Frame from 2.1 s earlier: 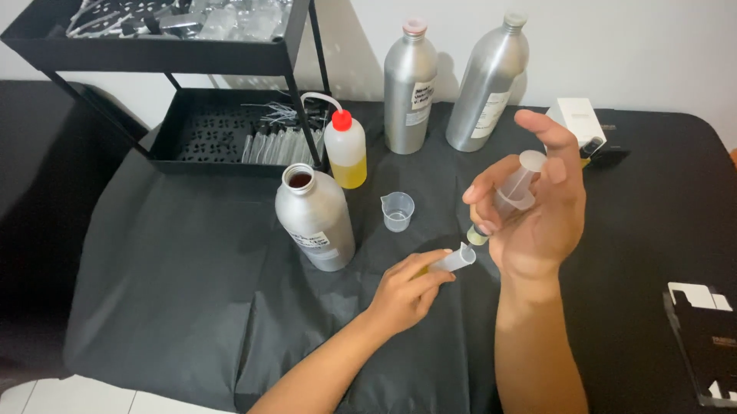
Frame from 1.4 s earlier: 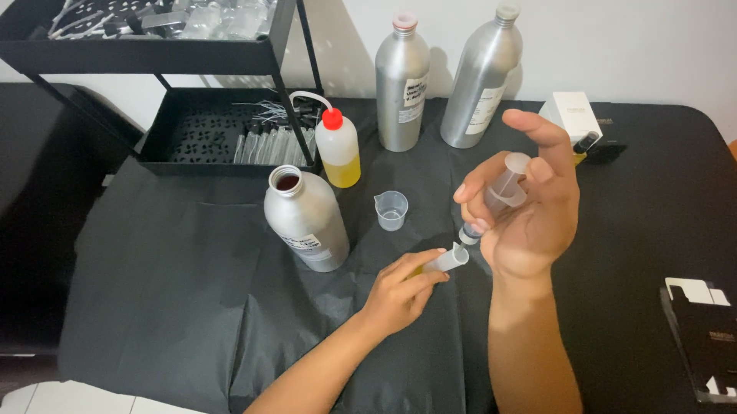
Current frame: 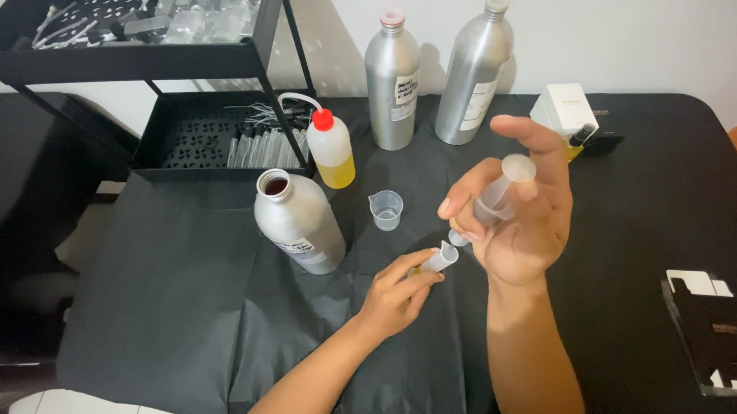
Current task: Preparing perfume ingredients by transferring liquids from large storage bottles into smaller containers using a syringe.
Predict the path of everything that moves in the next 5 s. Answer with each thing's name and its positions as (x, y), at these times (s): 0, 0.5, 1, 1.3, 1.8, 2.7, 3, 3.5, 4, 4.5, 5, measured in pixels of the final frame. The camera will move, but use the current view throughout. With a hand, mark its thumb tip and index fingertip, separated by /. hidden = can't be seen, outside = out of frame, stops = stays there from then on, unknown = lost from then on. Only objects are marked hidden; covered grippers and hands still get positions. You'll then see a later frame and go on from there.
clear plastic syringe with tube: (489, 209) (485, 236) (485, 245) (490, 242) (492, 233) (481, 226) (479, 218) (474, 219) (452, 221) (457, 225) (462, 235)
small plastic graduated cylinder: (433, 263) (431, 265) (429, 265) (429, 263) (431, 263) (432, 262) (434, 263) (429, 260) (416, 270) (403, 272) (399, 276)
left hand: (428, 276)/(440, 277) (429, 276)/(440, 277) (427, 275)/(439, 277) (425, 273)/(438, 276) (427, 274)/(438, 276) (425, 275)/(437, 276) (425, 274)/(437, 277) (425, 278)/(429, 280) (423, 280)/(406, 259) (413, 272)/(404, 258) (410, 272)/(403, 266)
right hand: (524, 183)/(497, 129) (516, 224)/(482, 173) (514, 231)/(475, 191) (525, 232)/(480, 190) (513, 238)/(475, 182) (531, 231)/(456, 171) (535, 188)/(446, 166) (510, 197)/(446, 164) (480, 193)/(443, 160) (486, 209)/(469, 163) (497, 208)/(478, 176)

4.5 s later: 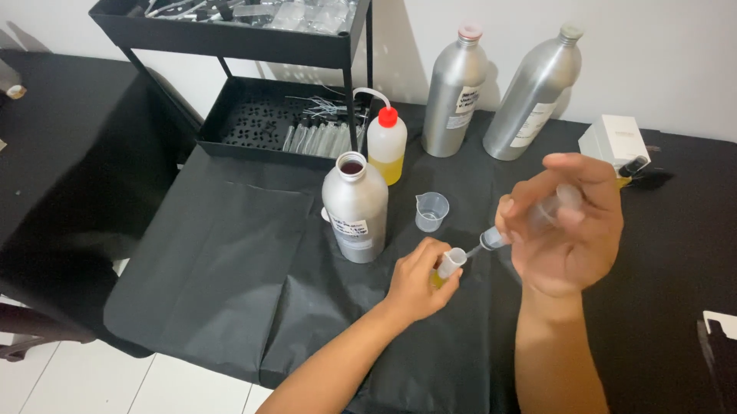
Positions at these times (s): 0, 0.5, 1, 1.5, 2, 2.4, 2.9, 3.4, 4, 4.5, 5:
clear plastic syringe with tube: (530, 220) (536, 228) (568, 226) (565, 229) (590, 222) (596, 220) (614, 224) (619, 226) (609, 222) (606, 227) (612, 236)
small plastic graduated cylinder: (447, 268) (443, 271) (441, 271) (440, 270) (442, 266) (437, 269) (423, 264) (424, 267) (431, 278) stops
left hand: (457, 270)/(450, 255) (455, 269)/(448, 262) (454, 271)/(446, 262) (454, 273)/(447, 263) (458, 278)/(468, 253) (453, 284)/(465, 253) (438, 279)/(450, 252) (437, 285)/(444, 265) (441, 296)/(451, 259) (446, 303)/(435, 236) (440, 296)/(425, 242)
right hand: (561, 208)/(552, 164) (575, 207)/(561, 176) (626, 216)/(624, 186) (621, 225)/(611, 188) (666, 212)/(653, 180) (674, 212)/(664, 181) (703, 218)/(689, 185) (713, 226)/(706, 190) (715, 231)/(695, 187) (701, 238)/(686, 187) (722, 267)/(644, 242)

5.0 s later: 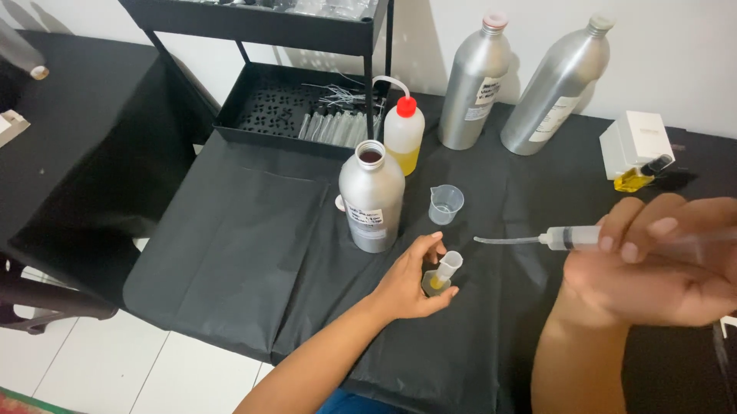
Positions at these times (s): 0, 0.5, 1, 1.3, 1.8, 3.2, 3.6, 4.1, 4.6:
clear plastic syringe with tube: (639, 237) (639, 238) (649, 239) (652, 239) (637, 234) (594, 227) (588, 228) (589, 234) (573, 237)
left hand: (453, 290)/(441, 236) (453, 290)/(446, 246) (458, 292)/(447, 241) (446, 288)/(420, 245) (455, 294)/(439, 250) (455, 277)/(445, 259) stops
right hand: outside/(672, 244) outside/(735, 194) outside outside (719, 247)/(726, 197) (694, 220)/(633, 182) (708, 236)/(608, 181) (711, 234)/(598, 190) (660, 231)/(591, 190)

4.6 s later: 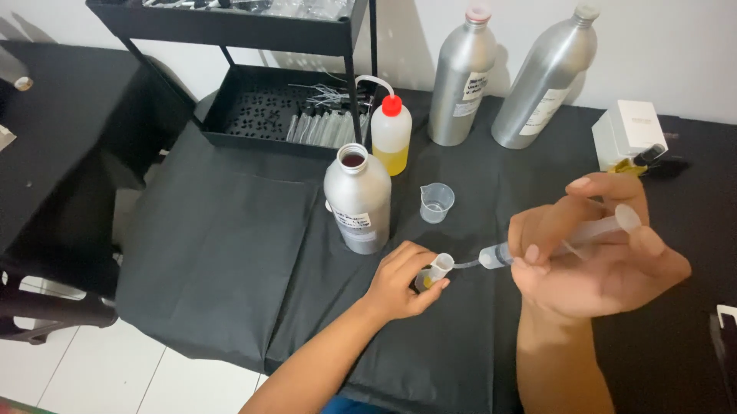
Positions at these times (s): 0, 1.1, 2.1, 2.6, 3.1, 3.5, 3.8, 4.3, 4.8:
clear plastic syringe with tube: (556, 239) (586, 236) (580, 238) (574, 232) (601, 229) (643, 185) (634, 185) (598, 188) (578, 200)
left hand: (447, 280)/(439, 263) (449, 284)/(438, 271) (447, 280)/(432, 276) (448, 279)/(432, 278) (447, 280)/(433, 276) (448, 280)/(431, 277) (449, 280)/(432, 276) (449, 281)/(435, 276) (449, 282)/(429, 279)
right hand: (645, 231)/(573, 191) (690, 241)/(664, 175) (654, 228)/(647, 178) (647, 213)/(618, 174) (715, 233)/(684, 165) (669, 188)/(713, 187) (664, 185)/outside (635, 180)/(715, 141) (606, 187)/(645, 173)

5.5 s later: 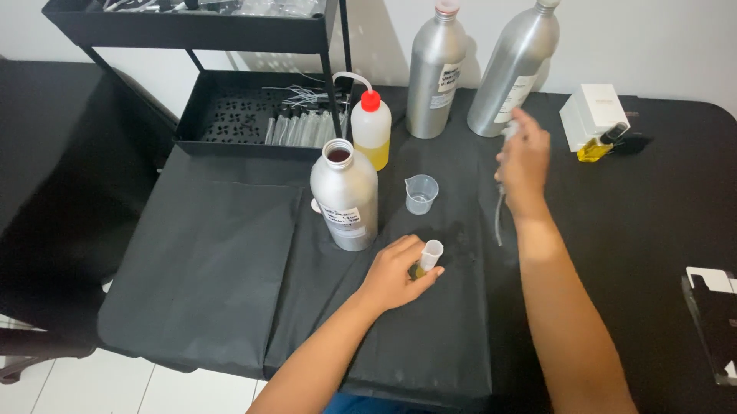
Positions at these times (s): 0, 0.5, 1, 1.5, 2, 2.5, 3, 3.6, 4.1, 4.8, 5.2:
clear plastic syringe with tube: (507, 155) (485, 173) stops
white plastic bottle stopper: (316, 206) (316, 206) (316, 206) (316, 206) (316, 206) (316, 206) (316, 206) (316, 206) (319, 186) (328, 138) (348, 141)
left hand: (439, 268)/(427, 265) (439, 267)/(426, 267) (440, 266)/(430, 265) (437, 276)/(434, 257) (439, 280)/(435, 235) (439, 284)/(415, 217) (423, 316)/(379, 220) (301, 185)/(303, 166) (321, 215)/(320, 208) (331, 143)/(326, 147) (348, 147)/(347, 149)
right hand: (517, 136)/(514, 114) (480, 177)/(486, 149) (478, 178)/(494, 147) (479, 179)/(492, 149) (475, 177)/(492, 149) (468, 175)/(486, 150) (466, 174)/(485, 150) (470, 172)/(486, 151) (476, 170)/(486, 156) (477, 169)/(483, 161) (476, 169)/(481, 161)

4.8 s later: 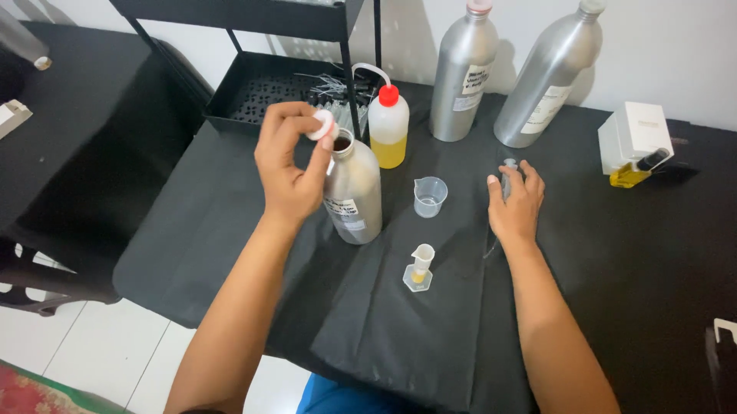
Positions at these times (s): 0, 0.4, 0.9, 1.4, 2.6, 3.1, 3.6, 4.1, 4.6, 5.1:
white plastic bottle stopper: (320, 124) (338, 130) stops
left hand: (327, 131)/(322, 133) (343, 136)/(343, 139) (343, 139)/(342, 141) (346, 137)/(341, 143) (340, 141)/(343, 137) (341, 145)/(336, 115) (333, 144)/(338, 119) (327, 140)/(339, 114) (330, 145)/(339, 110) (332, 146)/(342, 102)

